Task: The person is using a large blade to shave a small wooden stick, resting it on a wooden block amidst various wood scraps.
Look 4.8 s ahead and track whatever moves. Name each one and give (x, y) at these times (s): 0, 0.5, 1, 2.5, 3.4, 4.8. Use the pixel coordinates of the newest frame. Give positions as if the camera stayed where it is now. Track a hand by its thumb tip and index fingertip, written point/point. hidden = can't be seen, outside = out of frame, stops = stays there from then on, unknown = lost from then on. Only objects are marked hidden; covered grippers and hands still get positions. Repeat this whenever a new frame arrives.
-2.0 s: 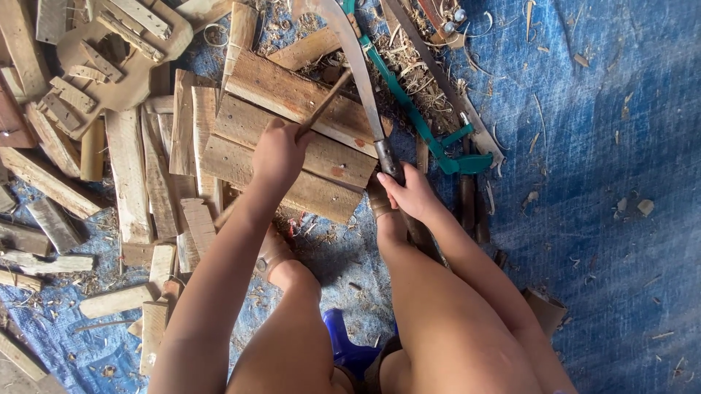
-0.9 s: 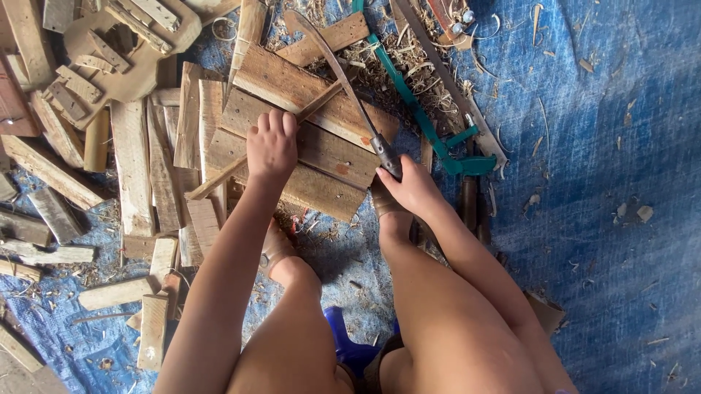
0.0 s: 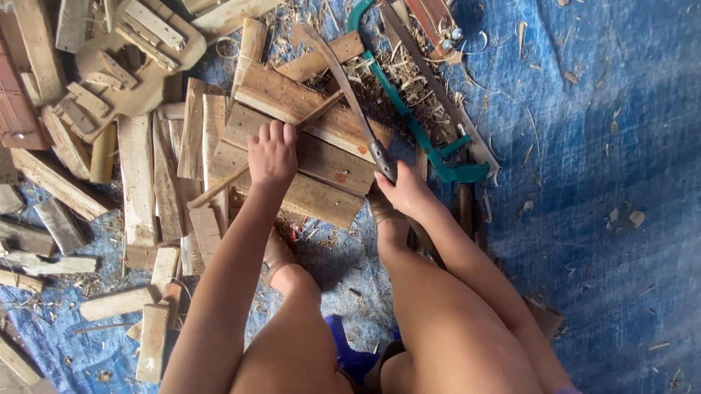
curved machete with dark handle: (370, 136) (392, 119) (370, 133) (366, 130) (371, 141) (380, 142)
right hand: (374, 179)/(390, 175) (387, 162)/(405, 154) (375, 171)/(384, 180) (372, 168)/(379, 179) (387, 166)/(385, 189) (399, 167)/(400, 173)

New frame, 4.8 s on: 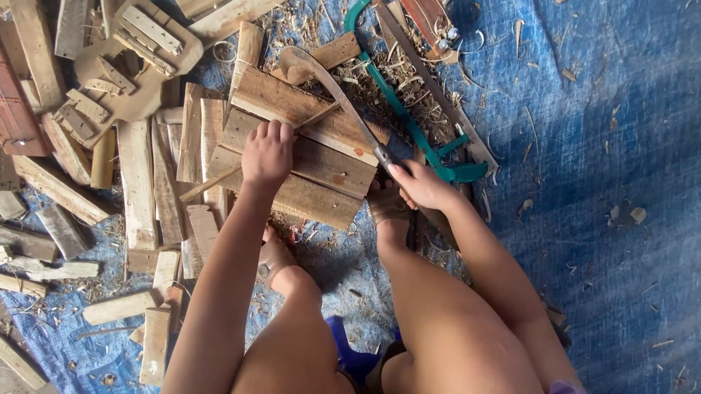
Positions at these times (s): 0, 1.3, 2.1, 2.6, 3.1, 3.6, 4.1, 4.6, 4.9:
curved machete with dark handle: (375, 144) (368, 146) (368, 153) (367, 149) (368, 148) (374, 146) (372, 144) (384, 129) (369, 144)
right hand: (395, 169)/(396, 176) (379, 180)/(392, 184) (377, 186)/(391, 189) (380, 181)/(390, 185) (379, 182)/(382, 186) (383, 181)/(382, 185) (387, 175)/(391, 179) (393, 171)/(403, 162) (379, 176)/(394, 177)

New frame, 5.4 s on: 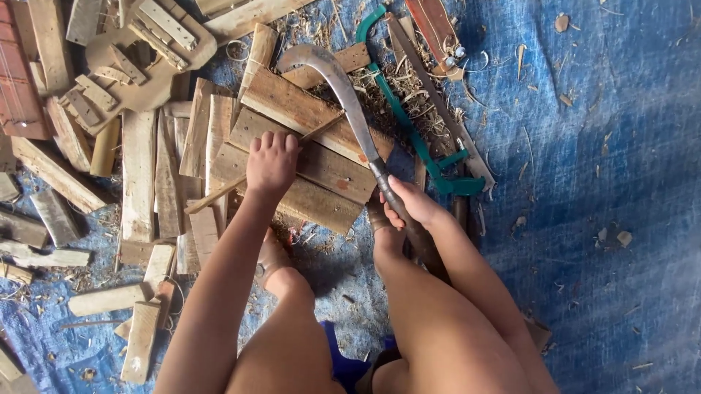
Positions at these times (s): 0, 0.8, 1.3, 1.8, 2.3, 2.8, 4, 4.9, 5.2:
curved machete with dark handle: (371, 153) (369, 150) (369, 143) (367, 147) (368, 148) (370, 148) (363, 145) (383, 132) (364, 144)
right hand: (390, 176)/(382, 201) (377, 183)/(389, 190) (383, 172)/(380, 189) (374, 179)/(388, 185) (385, 168)/(376, 195) (377, 181)/(389, 184) (375, 173)/(381, 189) (389, 173)/(395, 169) (376, 173)/(378, 184)

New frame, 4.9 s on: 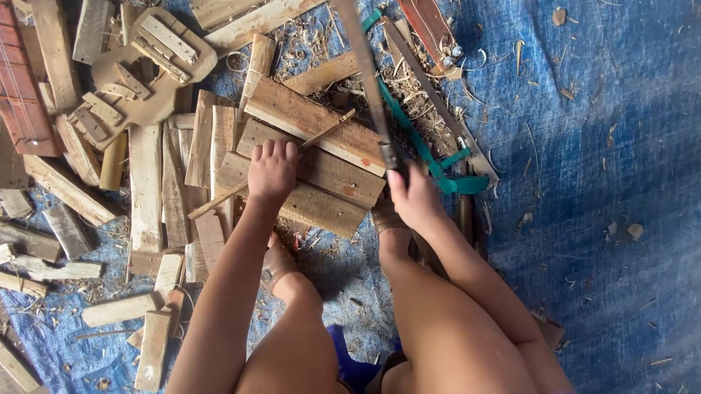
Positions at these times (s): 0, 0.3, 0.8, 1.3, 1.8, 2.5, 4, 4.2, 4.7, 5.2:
curved machete with dark handle: (383, 134) (366, 147) (375, 139) (362, 155) (374, 139) (365, 157) (365, 151) (365, 157) (363, 155) (387, 137)
right hand: (391, 174)/(397, 171) (378, 176)/(381, 186) (388, 169)/(386, 183) (372, 181)/(378, 192) (383, 178)/(394, 172) (379, 180)/(377, 198) (371, 180)/(387, 187) (373, 185)/(386, 192) (373, 184)/(380, 201) (392, 176)/(404, 173)

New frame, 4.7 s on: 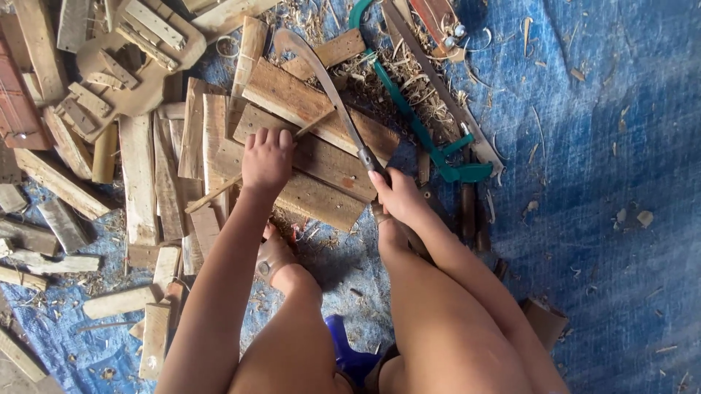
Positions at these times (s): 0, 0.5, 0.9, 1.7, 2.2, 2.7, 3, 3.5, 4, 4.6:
curved machete with dark handle: (361, 146) (385, 127) (372, 146) (382, 128) (367, 152) (378, 146) (373, 149) (368, 147) stops
left hand: (296, 145)/(283, 143) (295, 144)/(280, 141) (295, 141)/(281, 140) (295, 143)/(281, 141) (298, 139)/(285, 138) (307, 155)/(281, 146) (304, 154)/(286, 139) (297, 152)/(290, 146) (299, 145)/(282, 148) (300, 142)/(283, 150)
right hand: (371, 175)/(379, 192) (390, 168)/(403, 165) (378, 176)/(396, 184) (386, 166)/(401, 157) (379, 180)/(381, 186) (391, 180)/(392, 188) (385, 181)/(388, 198) (383, 181)/(391, 182) (376, 180)/(388, 182) (375, 170)/(392, 176)

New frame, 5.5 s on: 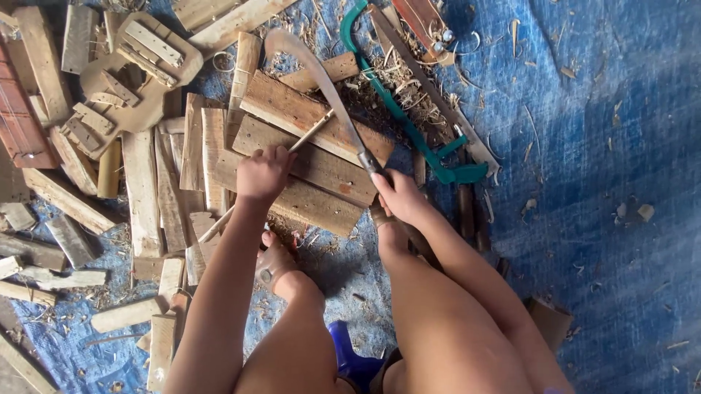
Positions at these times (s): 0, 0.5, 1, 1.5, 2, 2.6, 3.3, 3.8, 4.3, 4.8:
curved machete with dark handle: (361, 149) (360, 158) (361, 160) (370, 146) (362, 165) (363, 164) (377, 160) (393, 156) (414, 151) (418, 157)
left hand: (293, 154)/(278, 161) (293, 155)/(277, 161) (294, 155)/(278, 161) (294, 155)/(277, 160) (294, 159)/(278, 163) (295, 157)/(277, 162) (292, 164)/(275, 168) (200, 217)/(185, 218) (144, 279)/(135, 287) (189, 251)/(173, 257)
right hand: (375, 176)/(377, 192) (372, 185)/(385, 189) (378, 180)/(379, 199) (381, 181)/(397, 179) (374, 193)/(388, 198) (377, 185)/(376, 204) (389, 187)/(384, 200) (399, 189)/(395, 198) (421, 188)/(445, 180) (421, 192)/(443, 187)

